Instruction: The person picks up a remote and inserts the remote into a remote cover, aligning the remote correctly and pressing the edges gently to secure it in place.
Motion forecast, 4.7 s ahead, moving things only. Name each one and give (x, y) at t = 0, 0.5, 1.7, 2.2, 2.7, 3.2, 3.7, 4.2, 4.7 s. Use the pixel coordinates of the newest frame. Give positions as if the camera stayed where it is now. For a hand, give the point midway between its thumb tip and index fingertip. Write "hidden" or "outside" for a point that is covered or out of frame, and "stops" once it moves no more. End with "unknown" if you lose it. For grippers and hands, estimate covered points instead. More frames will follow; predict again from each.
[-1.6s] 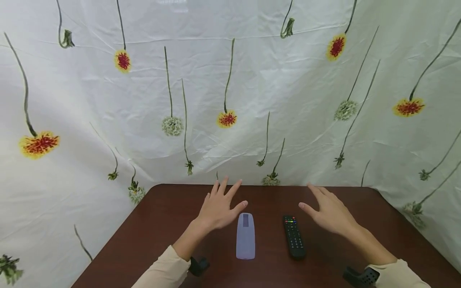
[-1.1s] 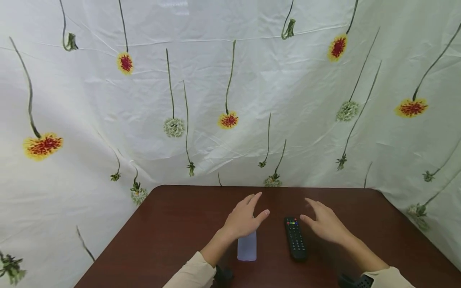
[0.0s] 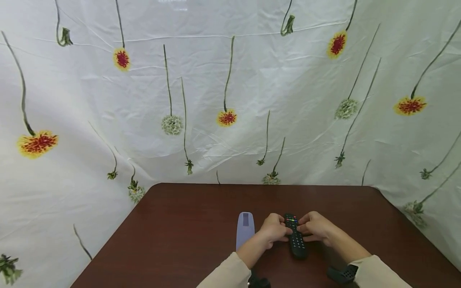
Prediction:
black remote control: (295, 234) (295, 233) (293, 222) (288, 214) (280, 204) (267, 193) (260, 188) stops
left hand: (281, 225) (281, 224) (279, 214) (274, 206) (266, 195) (254, 184) (246, 178) (245, 177) (246, 181)
right hand: (289, 225) (290, 224) (288, 212) (283, 204) (274, 193) (263, 182) (255, 175) (253, 174) (252, 180)

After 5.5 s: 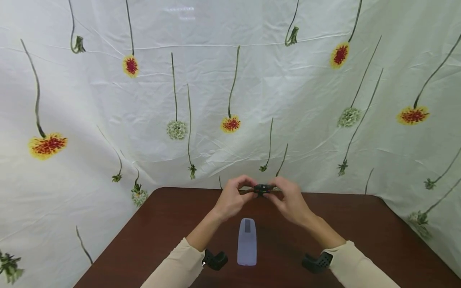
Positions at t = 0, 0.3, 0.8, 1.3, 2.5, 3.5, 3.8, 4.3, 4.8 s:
black remote control: (263, 189) (263, 189) (264, 188) (261, 190) (258, 186) (258, 188) (256, 190) (260, 193) (257, 201)
left hand: (250, 190) (251, 188) (244, 184) (248, 189) (247, 188) (246, 191) (241, 192) (234, 203) (234, 218)
right hand: (255, 192) (255, 190) (260, 190) (258, 193) (257, 183) (250, 186) (249, 188) (252, 193) (249, 201)

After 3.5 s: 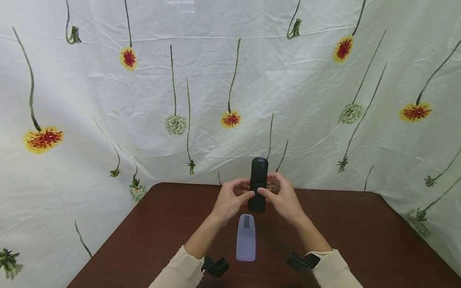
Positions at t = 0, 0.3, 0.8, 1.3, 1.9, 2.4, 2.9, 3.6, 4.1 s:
black remote control: (258, 185) (255, 186) (259, 190) (256, 197) (256, 203) (255, 205) (255, 206) (257, 205) (262, 190)
translucent silicone remote cover: (246, 238) (246, 238) (246, 238) (246, 238) (246, 238) (245, 237) (245, 237) (247, 236) (247, 217)
left hand: (245, 187) (241, 188) (234, 200) (234, 214) (232, 216) (232, 216) (232, 216) (233, 216) (237, 197)
right hand: (250, 183) (248, 185) (251, 189) (248, 198) (247, 203) (246, 204) (244, 204) (248, 200) (251, 188)

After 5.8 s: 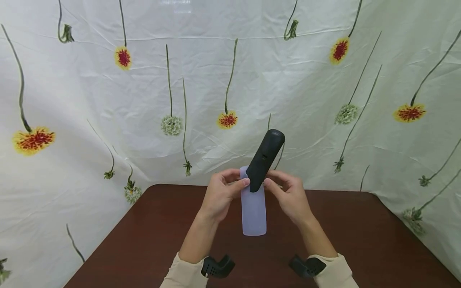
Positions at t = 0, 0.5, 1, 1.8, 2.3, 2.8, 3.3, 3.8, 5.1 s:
black remote control: (264, 161) (267, 160) (264, 158) (265, 160) (264, 160) (266, 161) (266, 161) (267, 161) (251, 164)

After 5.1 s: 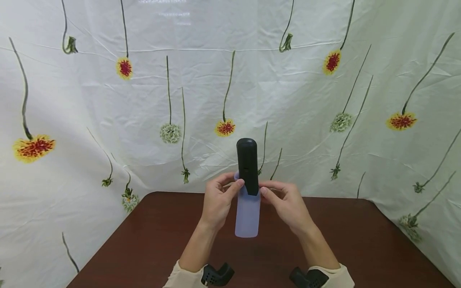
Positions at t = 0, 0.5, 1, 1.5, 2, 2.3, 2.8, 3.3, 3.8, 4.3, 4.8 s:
black remote control: (249, 170) (254, 172) (257, 174) (255, 173) (256, 172) (257, 172) (255, 175) (256, 178) (258, 182) (259, 186) (257, 199)
translucent silicone remote cover: (249, 206) (249, 208) (256, 208) (253, 207) (252, 207) (249, 205) (250, 208) (250, 211) (249, 205) (252, 196) (257, 181)
left hand: (235, 177) (239, 180) (243, 183) (240, 181) (239, 181) (237, 177) (239, 181) (241, 183) stops
right hand: (247, 187) (251, 193) (256, 186) (251, 186) (250, 179) (253, 176) (251, 179) (247, 183) (249, 187) (251, 189) (254, 191)

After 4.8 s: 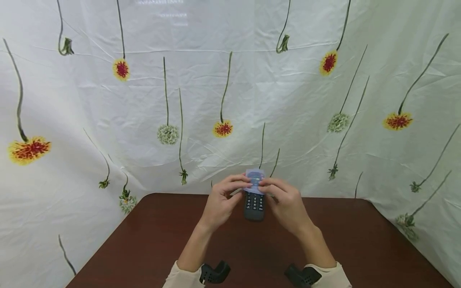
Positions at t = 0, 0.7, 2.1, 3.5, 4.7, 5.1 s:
black remote control: (254, 200) (250, 201) (249, 189) (265, 183) (264, 180) (255, 185)
translucent silicone remote cover: (254, 182) (253, 178) (250, 165) (267, 161) (268, 161) (256, 168)
left hand: (239, 187) (238, 186) (238, 184) (252, 202) (252, 204) (234, 182)
right hand: (252, 191) (248, 194) (239, 194) (262, 175) (260, 176) (250, 182)

